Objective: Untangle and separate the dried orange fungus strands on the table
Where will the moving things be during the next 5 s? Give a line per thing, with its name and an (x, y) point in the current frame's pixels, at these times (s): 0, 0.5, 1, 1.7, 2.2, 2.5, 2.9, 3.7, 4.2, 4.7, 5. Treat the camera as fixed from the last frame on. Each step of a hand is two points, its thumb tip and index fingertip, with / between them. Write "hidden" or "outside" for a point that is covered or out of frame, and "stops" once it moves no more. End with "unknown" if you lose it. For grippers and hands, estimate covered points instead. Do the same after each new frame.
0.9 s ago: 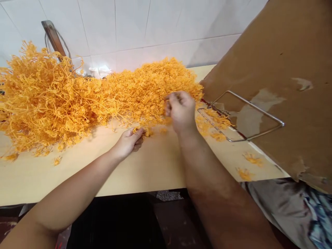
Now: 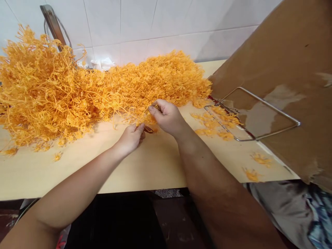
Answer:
small tuft of orange strands: (141, 126) (150, 133) (160, 172) hidden hidden hidden hidden hidden hidden hidden hidden
thin orange sprig: hidden hidden hidden (158, 110) (166, 108) (172, 104) (175, 96) (153, 111) (159, 109) (198, 95) (209, 94)
left hand: (144, 124)/(151, 133) (156, 131)/(164, 144) (192, 173)/(174, 208) (164, 113)/(159, 117) (164, 114)/(163, 125) (171, 116)/(164, 127) (170, 119)/(173, 119) (159, 114)/(155, 118) (160, 119)/(155, 126) (182, 135)/(175, 144) (173, 120)/(162, 115)
right hand: (149, 106)/(153, 112) (167, 96)/(171, 91) (174, 95)/(175, 88) (154, 106)/(156, 109) (165, 99)/(165, 103) (176, 93)/(178, 100) (179, 84)/(178, 91) (151, 106)/(153, 112) (149, 111)/(157, 113) (191, 87)/(195, 95) (192, 90)/(203, 91)

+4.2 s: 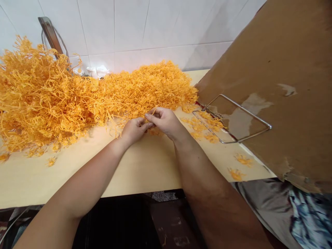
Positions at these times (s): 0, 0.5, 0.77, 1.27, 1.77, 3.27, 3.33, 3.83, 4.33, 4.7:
thin orange sprig: (150, 115) (185, 102) (193, 101) (195, 101) hidden hidden hidden hidden hidden hidden
left hand: (152, 124)/(147, 130) (172, 139)/(166, 148) (164, 124)/(154, 120) (165, 124)/(171, 127) (46, 172)/(59, 169) (40, 183)/(47, 164) (33, 183)/(41, 169) (71, 149)/(66, 157) unknown
right hand: (141, 116)/(149, 118) (178, 95)/(182, 102) (179, 98)/(188, 99) (184, 101)/(196, 106) (97, 218)/(83, 225) (51, 166)/(54, 169) (54, 164)/(57, 168) (69, 162)/(72, 166) (78, 169)/(81, 172) (122, 133)/(123, 137)

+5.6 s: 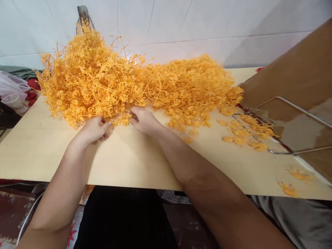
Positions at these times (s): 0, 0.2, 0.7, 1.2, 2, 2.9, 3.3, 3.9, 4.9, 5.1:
left hand: (113, 123)/(108, 125) (103, 120)/(100, 121) (139, 123)/(136, 129) (114, 98)/(117, 102) (135, 117)/(138, 117) (124, 113)/(127, 114) (137, 118)/(144, 117) (132, 119)/(134, 122) (146, 126)/(141, 132) (137, 118)/(135, 127)
right hand: (132, 118)/(132, 117) (140, 114)/(144, 113) (142, 113)/(147, 111) (118, 133)/(114, 121) (158, 117)/(156, 119) (130, 153)/(138, 154) (131, 130)/(131, 128) (132, 156)/(141, 158) (143, 139)/(149, 145) (129, 171)/(137, 177)

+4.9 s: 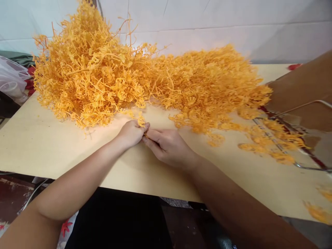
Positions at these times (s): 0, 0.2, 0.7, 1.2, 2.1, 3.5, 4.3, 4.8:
small bunch of orange strands: hidden hidden (154, 125) (164, 121) (208, 127) hidden (162, 123) (154, 126)
left hand: (150, 124)/(144, 131) (140, 115)/(138, 125) (148, 128)/(146, 134) (153, 122)/(152, 124) (148, 125)/(143, 135) (147, 125)/(139, 135) (152, 128)/(149, 128) (145, 116)/(147, 122)
right hand: (145, 139)/(151, 147) (127, 174)/(135, 182) (145, 127)/(151, 131) (155, 118)/(160, 129) (188, 128)/(201, 132) unknown

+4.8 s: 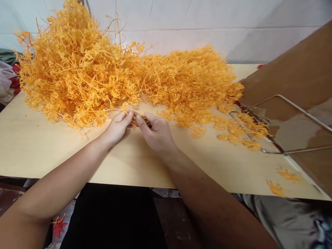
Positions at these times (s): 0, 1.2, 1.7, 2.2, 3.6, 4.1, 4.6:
large tangled clump of orange strands: (78, 69) (78, 69) (77, 72) (79, 80) (77, 78) (80, 75) (80, 75)
small bunch of orange strands: (142, 121) (147, 115) hidden hidden hidden hidden hidden
left hand: (134, 112)/(137, 118) (137, 129)/(133, 135) (139, 135)/(128, 142) (138, 131)/(135, 138) (127, 105)/(125, 104) (122, 107)/(118, 105) (115, 103)/(113, 102)
right hand: (136, 116)/(140, 128) (136, 115)/(142, 121) (171, 99)/(182, 107) unknown

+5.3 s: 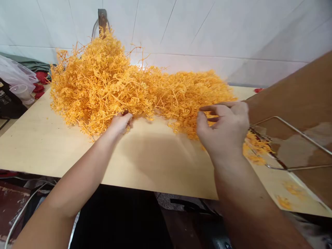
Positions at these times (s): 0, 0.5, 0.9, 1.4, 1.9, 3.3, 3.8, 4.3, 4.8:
left hand: (133, 116)/(131, 117) (130, 115)/(131, 114) (111, 101)/(109, 101) (123, 103)/(119, 103) (112, 126)/(100, 118) (141, 116)/(142, 114) (138, 115)/(138, 112) (140, 117)/(142, 114) (138, 121)/(139, 116)
right hand: (197, 116)/(196, 113) (149, 110)/(150, 113) (157, 108)/(157, 111) (147, 117)/(149, 116) (142, 121)/(145, 120) (142, 124)/(144, 128) (140, 132)/(141, 133) unknown

